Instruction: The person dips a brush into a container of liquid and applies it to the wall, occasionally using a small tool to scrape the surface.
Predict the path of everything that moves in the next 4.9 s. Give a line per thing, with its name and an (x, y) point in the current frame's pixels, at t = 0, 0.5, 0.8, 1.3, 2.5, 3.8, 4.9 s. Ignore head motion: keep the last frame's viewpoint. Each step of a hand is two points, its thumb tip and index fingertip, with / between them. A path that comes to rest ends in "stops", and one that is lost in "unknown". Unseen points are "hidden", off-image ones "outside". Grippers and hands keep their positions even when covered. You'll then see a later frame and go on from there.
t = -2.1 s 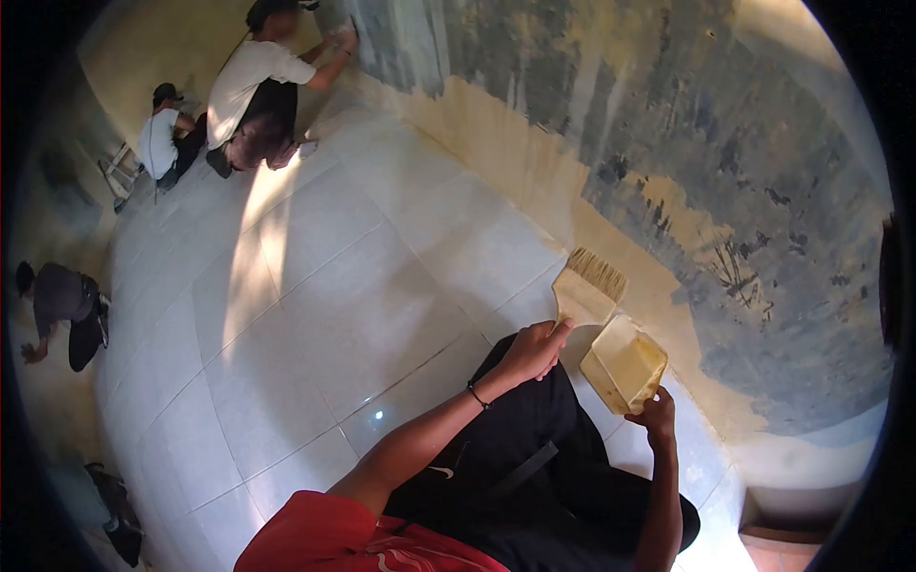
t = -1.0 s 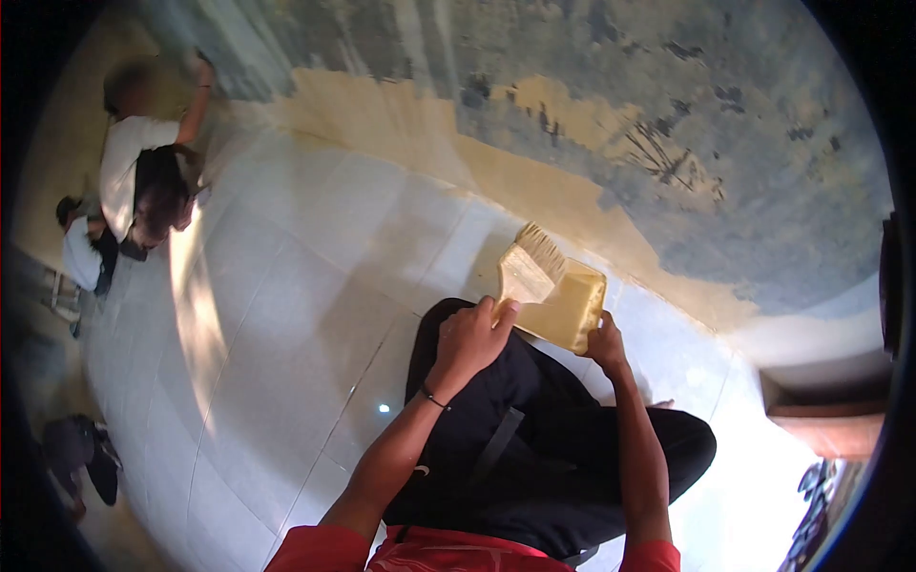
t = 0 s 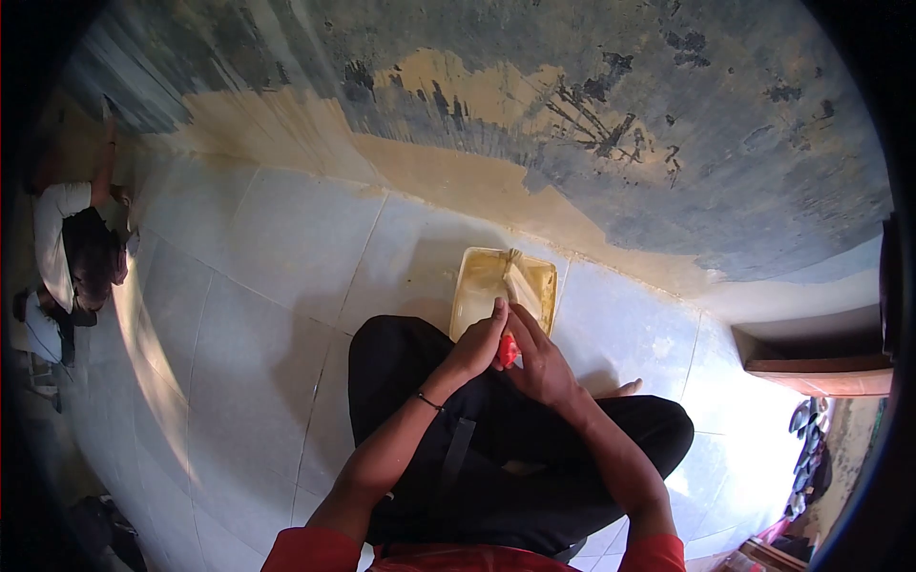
wide paintbrush with red-tipped handle: (517, 296) (528, 316) (538, 306) (536, 312) (505, 312) (511, 310) (503, 320)
left hand: (497, 297)/(511, 344) (509, 294)/(489, 290) (492, 257)/(482, 250) (506, 279)/(500, 267) (464, 254)/(467, 247) stops
right hand: (507, 360)/(504, 315) (539, 322)/(540, 311) (555, 301)/(552, 301) (562, 307)/(558, 309) (534, 329)/(538, 330) (538, 319)/(546, 318) (521, 332)/(523, 327)

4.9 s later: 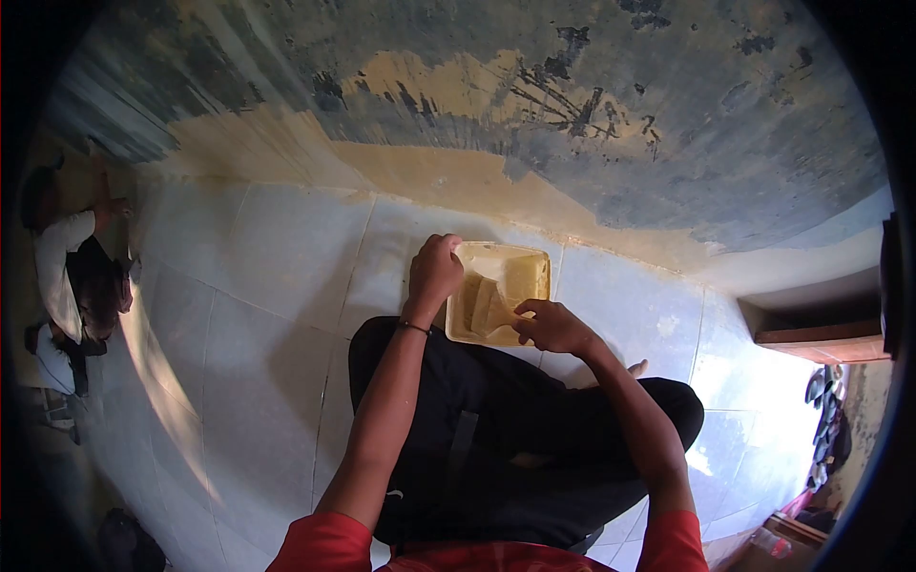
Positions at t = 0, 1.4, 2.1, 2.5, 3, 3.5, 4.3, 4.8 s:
wide paintbrush with red-tipped handle: (497, 312) (553, 283) (543, 290) (539, 293) (549, 287) (557, 284) (583, 289) (592, 296)
square yellowish plastic container: (498, 293) (517, 302) stops
left hand: (451, 252)/(457, 241) (466, 256)/(461, 242) (498, 258)/(495, 250) (495, 257)/(492, 258) (474, 254)/(467, 243) (454, 264)/(447, 258) (463, 268)/(458, 263) (465, 268)/(460, 263)
right hand: (515, 323)/(519, 317) (579, 328)/(583, 320) (575, 336)/(575, 320) (572, 337)/(573, 323) (578, 334)/(580, 321) (583, 328)/(590, 323) (603, 329)/(608, 328) (615, 334)/(618, 332)

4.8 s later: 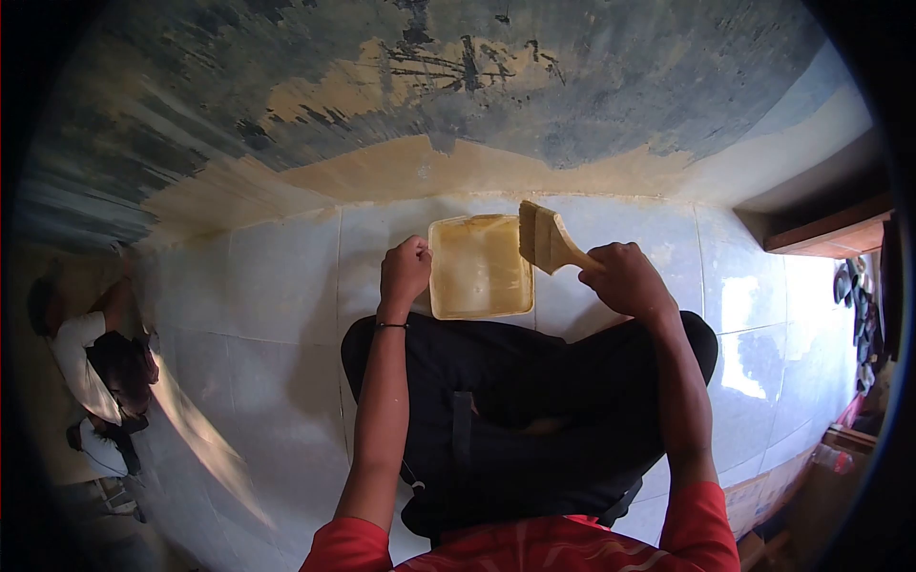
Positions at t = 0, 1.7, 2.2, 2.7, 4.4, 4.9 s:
wide paintbrush with red-tipped handle: (552, 242) (544, 257) (545, 258) (543, 259) hidden (539, 260)

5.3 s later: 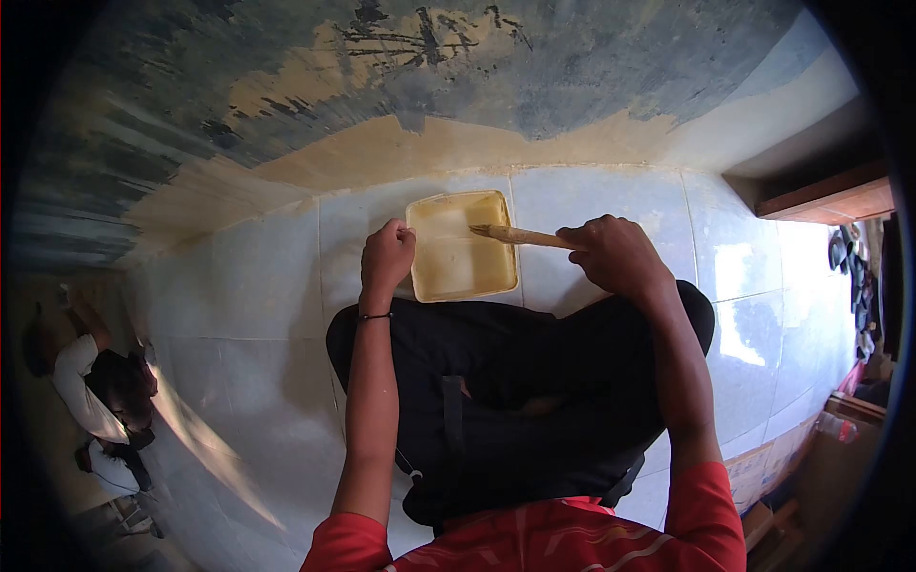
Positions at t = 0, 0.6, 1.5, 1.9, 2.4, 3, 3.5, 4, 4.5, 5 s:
wide paintbrush with red-tipped handle: (518, 236) (517, 236) (478, 204) (466, 248) (462, 228) (462, 237) (442, 250) (441, 251) (448, 245) (471, 244)
right hand: (576, 255)/(568, 241) (579, 256)/(564, 239) (533, 243)/(523, 220) (507, 270)/(502, 261) (513, 245)/(500, 236) (486, 204)/(491, 204) (468, 221)/(461, 230) (479, 216)/(468, 227) (482, 208)/(472, 217) (456, 244)/(467, 235)

